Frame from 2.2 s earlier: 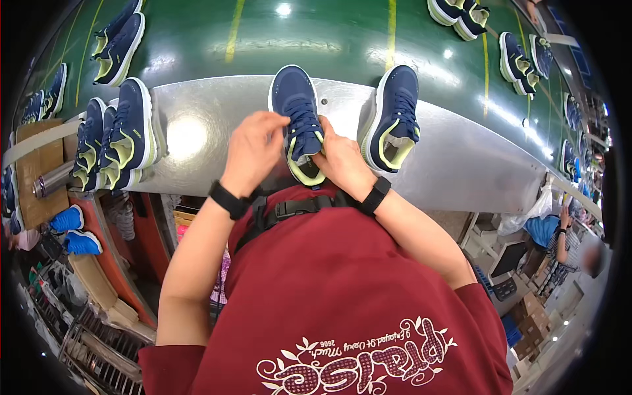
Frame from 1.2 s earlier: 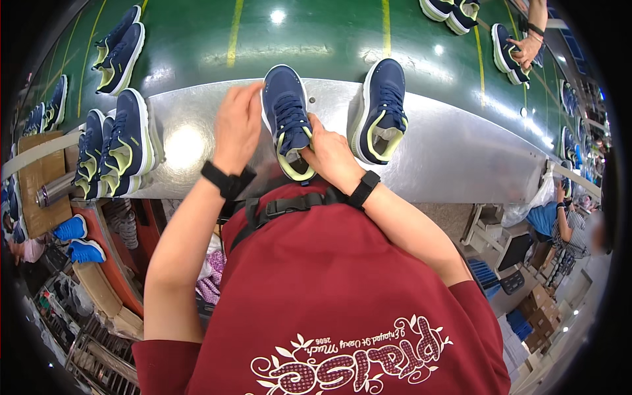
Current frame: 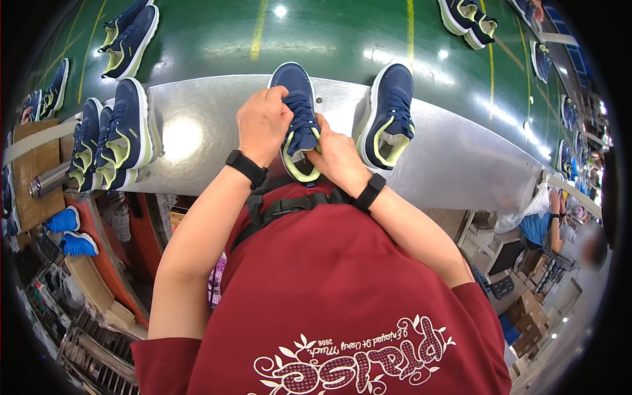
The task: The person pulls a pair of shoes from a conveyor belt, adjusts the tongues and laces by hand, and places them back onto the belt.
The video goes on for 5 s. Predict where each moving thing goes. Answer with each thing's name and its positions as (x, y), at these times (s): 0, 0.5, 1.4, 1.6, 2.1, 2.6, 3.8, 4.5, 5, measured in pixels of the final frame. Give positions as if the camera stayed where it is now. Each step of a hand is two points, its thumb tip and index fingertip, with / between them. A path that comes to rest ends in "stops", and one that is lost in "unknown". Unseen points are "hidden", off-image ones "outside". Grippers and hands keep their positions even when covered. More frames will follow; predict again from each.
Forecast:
navy sneaker with lime lining: (296, 120) (298, 120) (297, 114) (296, 115) (295, 102) (341, 98) (382, 6) stops
navy sneaker with lime lining: (388, 117) (388, 117) (388, 117) (388, 117) (388, 117) (398, 115) (421, 21) stops
navy sneaker with lime lining: (124, 23) (124, 23) (124, 23) (124, 23) (124, 23) (124, 23) (124, 23) (154, 30) (284, 113)
navy sneaker with lime lining: (131, 43) (131, 43) (131, 43) (131, 43) (131, 43) (131, 43) (131, 43) (184, 5) (351, 114)
left hand: (282, 104)/(285, 87) (276, 116)/(291, 90) (301, 155)/(304, 131) (309, 143)/(312, 126) (327, 142)/(331, 137) (312, 147)/(311, 128) (152, 81)/(147, 66) (215, 67)/(205, 57) (309, 176)/(318, 146)
right hand: (314, 150)/(320, 118) (316, 149)/(322, 117) (314, 148)/(321, 118) (335, 149)/(343, 128) (312, 151)/(309, 144) (346, 156)/(348, 143) (348, 97)/(348, 79) (323, 148)/(325, 132) (339, 139)/(355, 109)

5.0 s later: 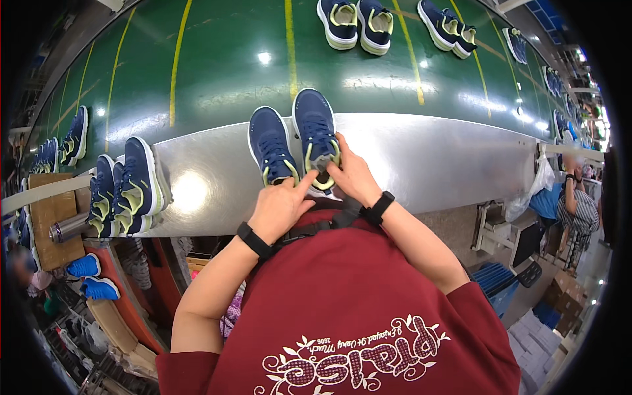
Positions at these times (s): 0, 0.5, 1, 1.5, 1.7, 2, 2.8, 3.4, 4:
navy sneaker with lime lining: (317, 136) (345, 157) (353, 156) (355, 152) (355, 151) (351, 151) stops
left hand: (310, 204)/(313, 175) (320, 172)/(324, 154) (330, 170)/(327, 155) (331, 178)/(323, 154) (333, 182)/(322, 153) (340, 184)/(322, 132) (343, 181)/(325, 131) (328, 163)/(328, 146) (319, 155)/(315, 141)
right hand: (331, 166)/(342, 136) (352, 184)/(361, 152) (351, 187)/(360, 153) (366, 162)/(362, 151) (364, 157)/(360, 150) (360, 159)/(353, 145) (369, 185)/(369, 154) (350, 185)/(360, 155) (350, 183)/(360, 156)

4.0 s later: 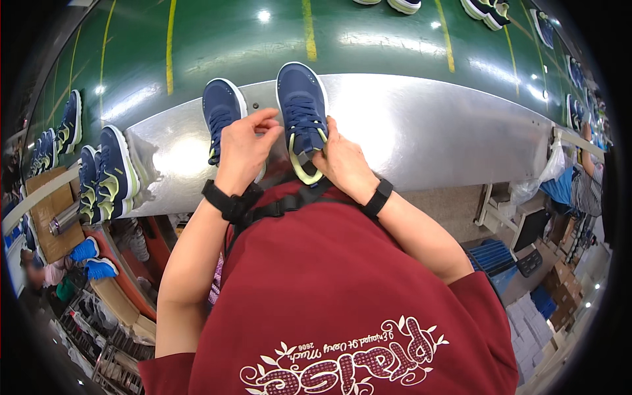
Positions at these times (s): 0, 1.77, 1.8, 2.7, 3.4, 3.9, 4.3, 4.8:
left hand: (276, 127)/(273, 110) (304, 156)/(280, 114) (305, 157)/(282, 113) (285, 113)/(285, 94) (273, 107)/(276, 92) (284, 116)/(282, 101) (283, 116)/(290, 96) (258, 138)/(264, 116)
right hand: (320, 154)/(334, 122) (325, 101)/(316, 84) (326, 97)/(317, 79) (319, 151)/(335, 111) (318, 149)/(329, 113) stops

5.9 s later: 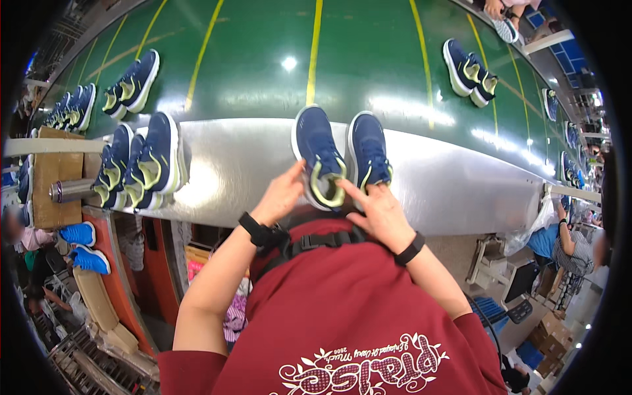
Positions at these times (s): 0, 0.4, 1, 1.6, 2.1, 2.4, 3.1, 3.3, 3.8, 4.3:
navy sneaker with lime lining: (319, 156) (345, 127) (373, 30) (377, 33) stops
navy sneaker with lime lining: (369, 155) (382, 123) (402, 32) (408, 43) stops
navy sneaker with lime lining: (120, 91) (120, 91) (120, 91) (120, 91) (120, 91) (120, 91) (120, 91) (135, 85) (160, 87) (230, 132)
navy sneaker with lime lining: (139, 82) (139, 82) (139, 82) (139, 82) (139, 82) (139, 82) (139, 82) (156, 78) (173, 64) (266, 113)
left hand: (299, 187)/(301, 160) (282, 163)/(265, 141) (293, 174)/(273, 150) (289, 167)/(269, 144) (291, 166)/(270, 142) (296, 167)/(276, 142) (153, 102)/(145, 84) (159, 111)/(152, 95) (186, 78)/(175, 79) (279, 156)/(269, 145)
right hand: (355, 218)/(344, 185) (363, 179)/(369, 162) (386, 72)/(389, 45) (386, 187)/(395, 160) unknown

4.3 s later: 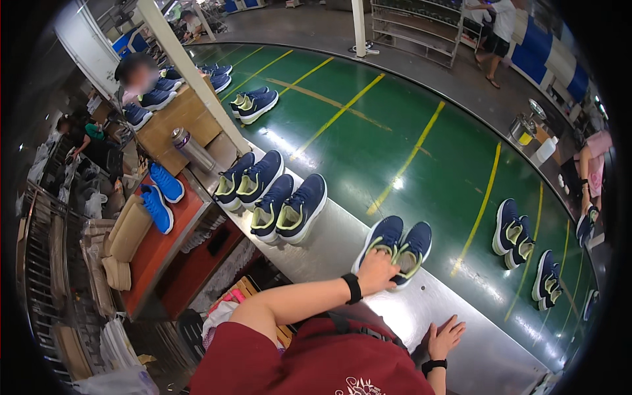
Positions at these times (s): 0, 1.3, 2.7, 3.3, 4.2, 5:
navy sneaker with lime lining: (379, 249) (391, 287) stops
navy sneaker with lime lining: (412, 254) (435, 322) (435, 322) (430, 323) (431, 324) (447, 326)
left hand: (393, 286)/(391, 273) (409, 352)/(412, 342) (421, 355)/(426, 347) (416, 328)/(418, 319) (412, 334)/(424, 319) (391, 321)/(401, 313)
right hand: (432, 327)/(457, 316) (433, 336)/(435, 330) (421, 347)/(438, 324) (420, 343)/(438, 322) (420, 343)/(437, 323) (441, 346)/(458, 329)

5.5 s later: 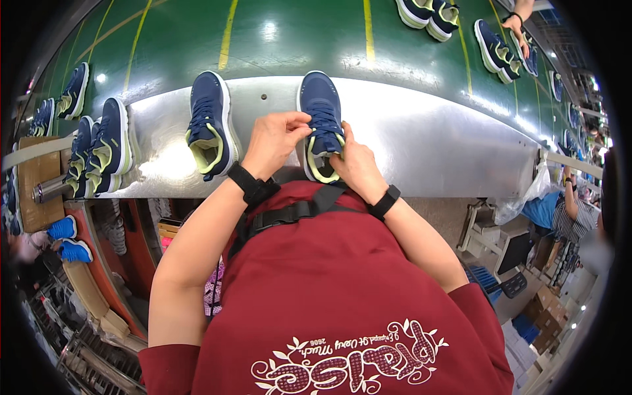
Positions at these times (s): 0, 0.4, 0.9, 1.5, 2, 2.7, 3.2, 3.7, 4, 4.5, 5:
navy sneaker with lime lining: (210, 124) (210, 124) (210, 124) (210, 124) (210, 124) (214, 119) (258, 116) (264, 117) (268, 117) stops
navy sneaker with lime lining: (321, 125) (320, 124) (321, 125) (322, 125) (323, 123) (329, 115) (325, 107) stops
left hand: (310, 129)/(311, 121) (309, 130)/(317, 113) (311, 163)/(300, 122) (312, 159)/(303, 122) (318, 156)/(308, 122) (240, 169)/(236, 158) (294, 176)/(288, 154) (250, 119)/(249, 107) (255, 118)/(255, 110) (262, 120)/(263, 110) (243, 114)/(244, 100)
right hand: (335, 156)/(347, 121) (334, 160)/(346, 127) (352, 133)/(347, 123) (342, 124)/(333, 110) (345, 148)/(352, 120) (352, 139)/(354, 103) (346, 140)/(349, 104) (286, 146)/(296, 134) (294, 144)/(303, 120) (296, 150)/(301, 122) (295, 154)/(302, 123)

